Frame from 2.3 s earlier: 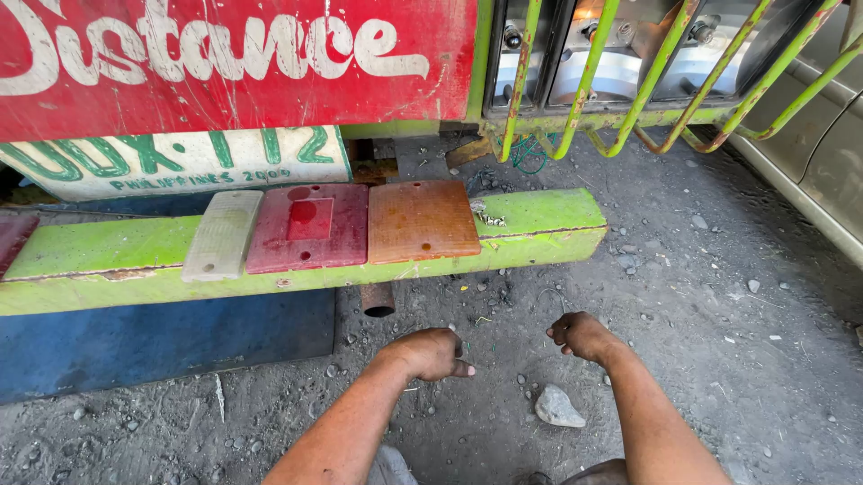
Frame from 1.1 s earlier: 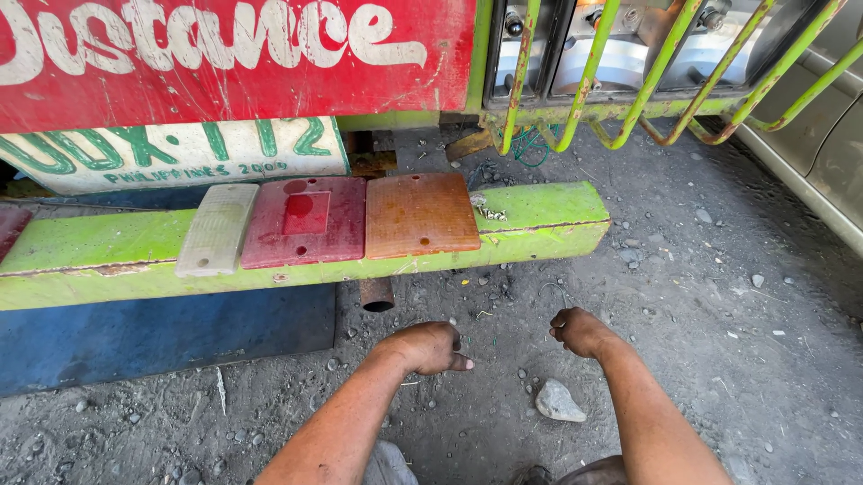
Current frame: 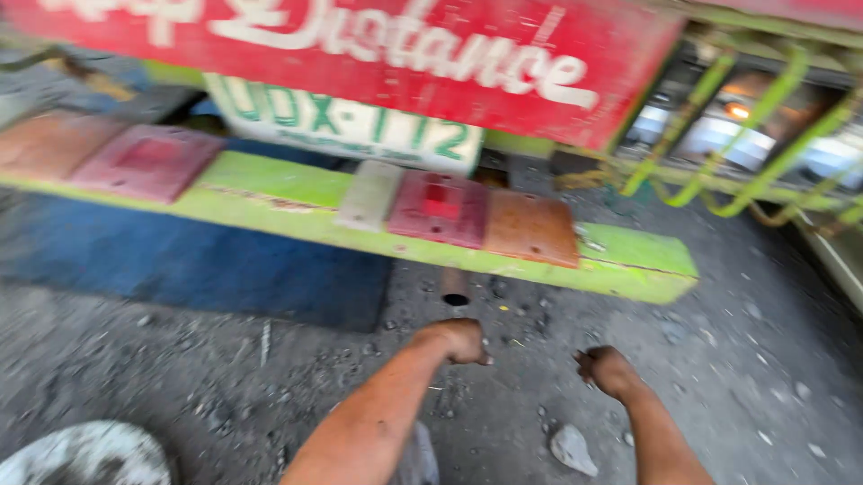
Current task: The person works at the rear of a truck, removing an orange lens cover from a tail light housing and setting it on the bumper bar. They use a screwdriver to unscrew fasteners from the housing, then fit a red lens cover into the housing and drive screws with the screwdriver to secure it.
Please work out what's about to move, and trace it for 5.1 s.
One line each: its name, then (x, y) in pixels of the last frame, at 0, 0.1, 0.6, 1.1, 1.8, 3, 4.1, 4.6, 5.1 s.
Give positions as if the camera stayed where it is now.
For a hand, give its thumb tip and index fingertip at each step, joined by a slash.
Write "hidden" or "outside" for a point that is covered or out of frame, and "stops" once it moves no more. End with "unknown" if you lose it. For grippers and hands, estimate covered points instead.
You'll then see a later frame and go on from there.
left hand: (487, 364)/(461, 358) (493, 366)/(470, 361) (482, 361)/(471, 363) (489, 367)/(478, 364) (490, 368)/(477, 364) (487, 368)/(475, 366) (510, 359)/(495, 353) (499, 353)/(489, 354) (501, 360)/(490, 356)
right hand: (578, 356)/(585, 377) (584, 361)/(586, 375) (583, 356)/(583, 357) (592, 365)/(586, 356) (578, 360)/(579, 358) (576, 361)/(577, 358) (582, 342)/(580, 345) unknown

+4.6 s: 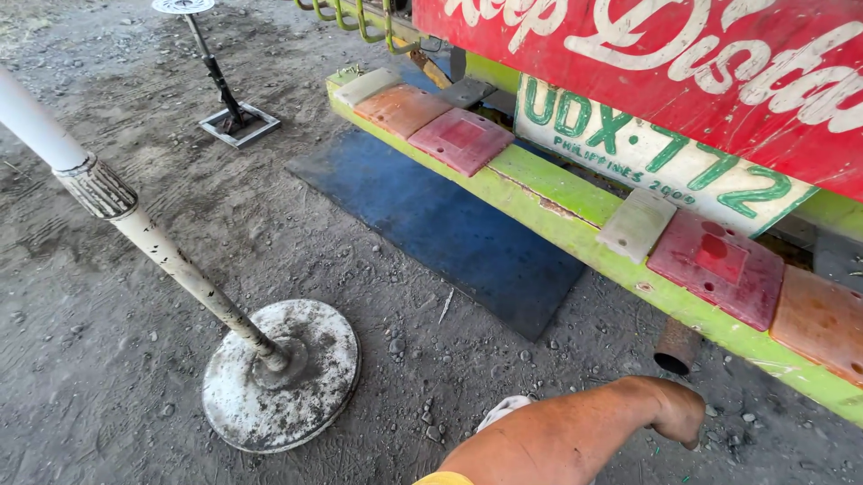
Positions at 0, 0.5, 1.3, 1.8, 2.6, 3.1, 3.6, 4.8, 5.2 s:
orange lens cover: (823, 323) (823, 323) (823, 323) (823, 323) (823, 323) (854, 320) outside outside outside
left hand: (687, 441)/(669, 435) (688, 450)/(671, 438) (699, 467)/(677, 451) outside/(717, 469) outside/(693, 478) outside/(693, 473) outside outside outside

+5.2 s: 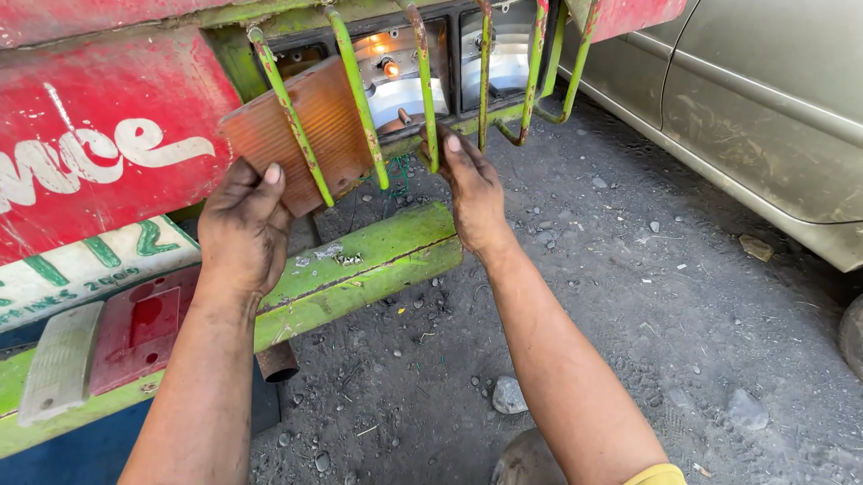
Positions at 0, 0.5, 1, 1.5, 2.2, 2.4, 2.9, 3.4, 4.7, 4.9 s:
orange lens cover: (302, 139) (344, 121) (347, 125) (366, 124) (409, 107) (403, 107) (403, 107) (421, 102) (451, 96) (464, 94)
left hand: (278, 164)/(273, 139) (289, 135)/(300, 123) (296, 132)/(325, 135) (297, 123)/(329, 129) (366, 173)/(344, 126) (372, 117)/(325, 87) (383, 111)/(368, 100) (413, 103)/(392, 96) (414, 115)/(371, 86) (446, 200)/(429, 155)
right hand: (448, 140)/(431, 119) (512, 152)/(514, 142) (438, 145)/(434, 138) (430, 144)/(428, 132) (463, 129)/(457, 131) (463, 125)/(458, 127) (458, 120)/(445, 124) (527, 101)/(525, 97) (502, 89)/(501, 62) (503, 91)/(506, 60)

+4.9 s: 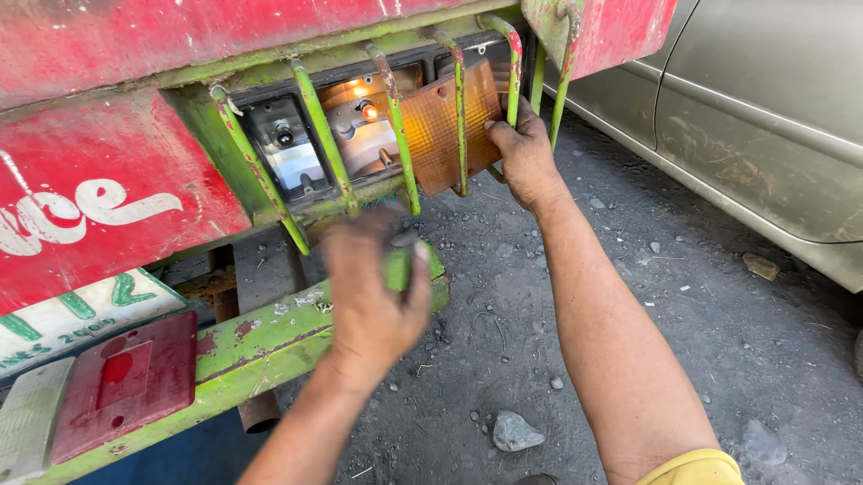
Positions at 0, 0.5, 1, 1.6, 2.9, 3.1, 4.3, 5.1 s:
orange lens cover: (450, 127) (487, 110) (485, 107) (488, 110) (481, 98) (482, 99) (485, 99) (490, 98)
left hand: (420, 249)/(401, 204) (476, 214)/(447, 155) (489, 192)/(442, 141) (494, 188)/(454, 137) (485, 196)/(445, 130) (485, 197)/(449, 131) (484, 199)/(452, 134) (493, 201)/(455, 133)
right hand: (485, 127)/(487, 97) (539, 97)/(506, 93) (533, 98)/(535, 82) (517, 116)/(529, 111) (535, 91)/(505, 112) (536, 87)/(511, 89) (538, 39)/(523, 66) (536, 68)/(522, 92)

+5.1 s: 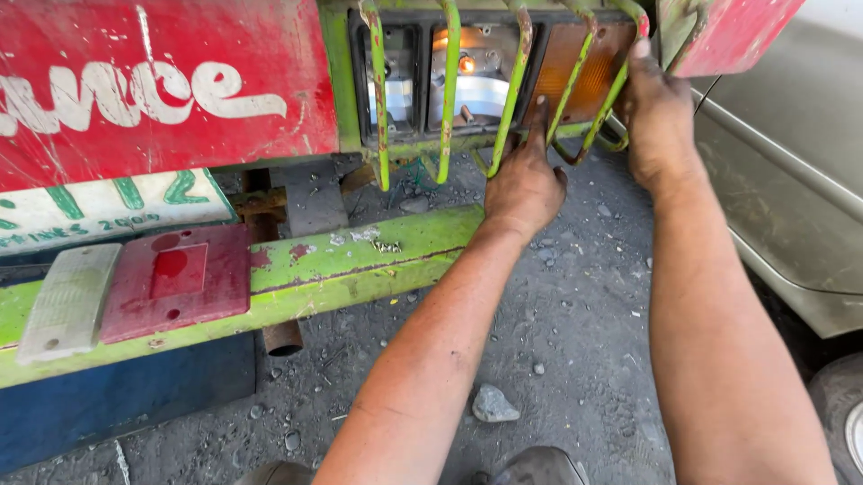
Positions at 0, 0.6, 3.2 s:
orange lens cover: (581, 71) (573, 72) (549, 70)
left hand: (554, 177)/(535, 101) (449, 439)/(468, 431) (390, 235)/(385, 228)
right hand: (647, 47)/(619, 71) (626, 91)/(595, 89) unknown

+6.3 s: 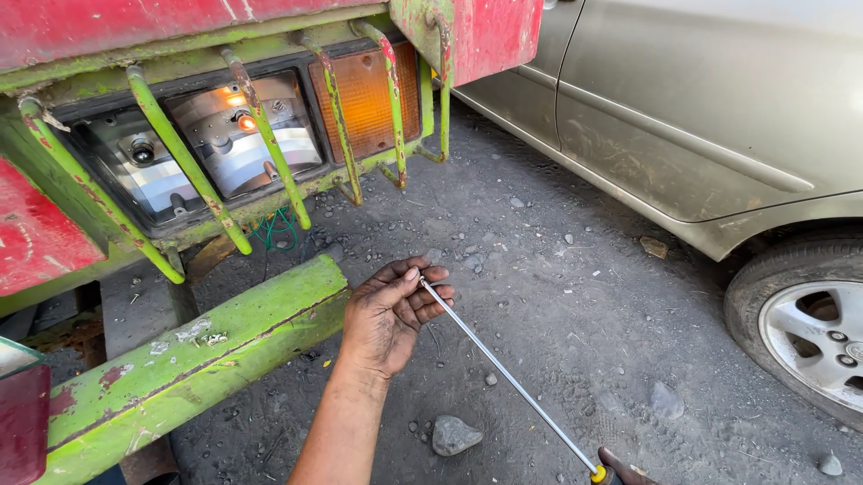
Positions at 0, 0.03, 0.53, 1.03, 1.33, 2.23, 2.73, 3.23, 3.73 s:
black and yellow screwdriver: hidden hidden hidden (552, 370) (550, 293) (521, 252) (512, 240) (522, 239) (521, 243)
small metal screw: (421, 278) (421, 278) (423, 274) (425, 212) (416, 158) (389, 145) stops
left hand: (410, 274)/(419, 263) (411, 274)/(419, 262) (415, 271)/(416, 262) (418, 213)/(427, 210) (427, 181)/(426, 161) (423, 186)/(413, 155) (494, 254)/(504, 240) (546, 288)/(551, 241) (544, 270)/(542, 259)

